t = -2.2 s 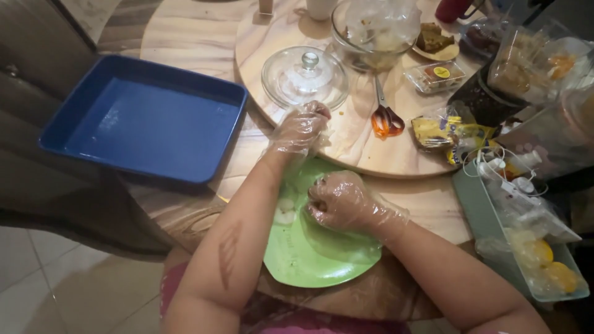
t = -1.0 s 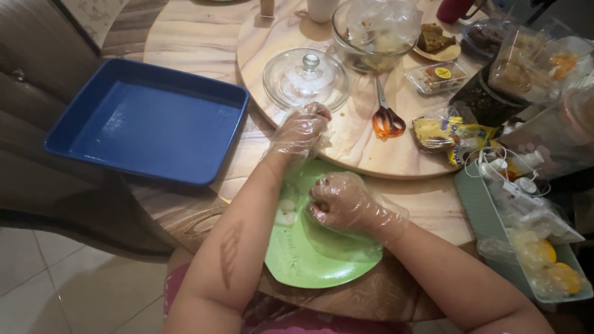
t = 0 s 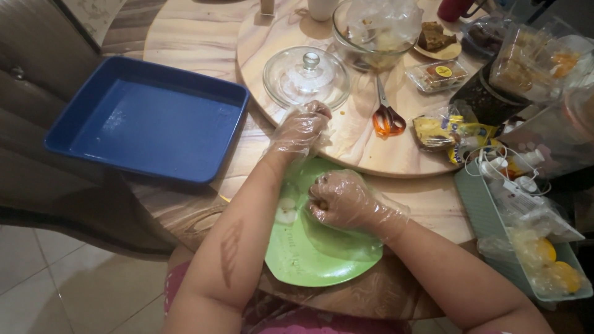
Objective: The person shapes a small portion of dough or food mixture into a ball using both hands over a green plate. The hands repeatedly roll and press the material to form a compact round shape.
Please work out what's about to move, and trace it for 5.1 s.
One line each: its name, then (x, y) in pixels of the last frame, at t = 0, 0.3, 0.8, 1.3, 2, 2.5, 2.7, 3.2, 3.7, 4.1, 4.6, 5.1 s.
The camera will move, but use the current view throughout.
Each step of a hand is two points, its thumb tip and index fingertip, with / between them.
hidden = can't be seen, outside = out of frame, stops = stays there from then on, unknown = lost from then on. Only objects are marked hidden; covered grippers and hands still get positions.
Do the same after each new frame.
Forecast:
left hand: (321, 127)/(331, 119) (319, 131)/(330, 120) (322, 132)/(330, 121) (328, 136)/(334, 124) (326, 142)/(328, 129) (324, 131)/(328, 121) (326, 131)/(329, 124) (329, 133)/(337, 118) (330, 127)/(336, 119) stops

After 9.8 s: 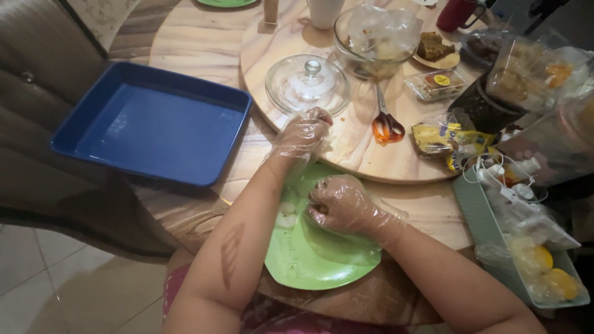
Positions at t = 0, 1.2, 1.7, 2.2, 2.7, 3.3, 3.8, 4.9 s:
left hand: (327, 131)/(338, 122) (328, 138)/(336, 129) (329, 138)/(335, 127) (330, 135)/(335, 126) (326, 137)/(334, 126) (326, 144)/(334, 127) (332, 139)/(335, 128) (324, 139)/(331, 127)

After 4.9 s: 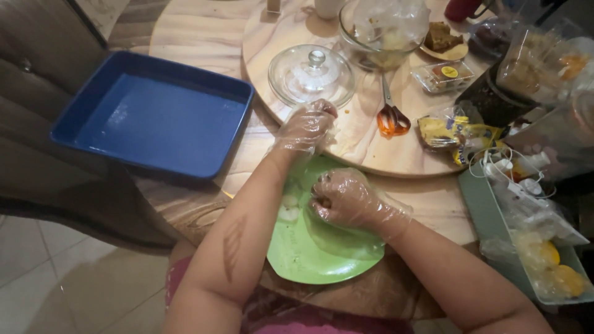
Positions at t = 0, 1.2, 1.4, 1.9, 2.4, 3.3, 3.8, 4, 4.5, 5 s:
right hand: (313, 203)/(323, 200) (314, 201)/(322, 202) (312, 200)/(321, 202) (312, 211)/(329, 190) (327, 193)/(320, 187) (320, 196)/(319, 187) (320, 203)/(320, 188) stops

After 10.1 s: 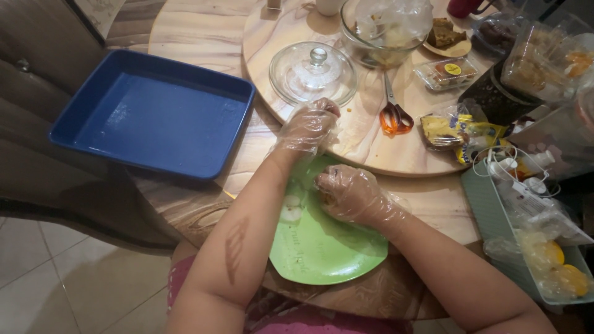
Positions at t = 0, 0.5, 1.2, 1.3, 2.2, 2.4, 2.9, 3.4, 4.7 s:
left hand: (331, 124)/(338, 113) (330, 128)/(337, 116) (332, 125)/(339, 118) (332, 127)/(341, 117) (330, 135)/(340, 119) (325, 138)/(336, 122) (327, 134)/(336, 118) (333, 128)/(343, 118) (327, 135)/(338, 121)

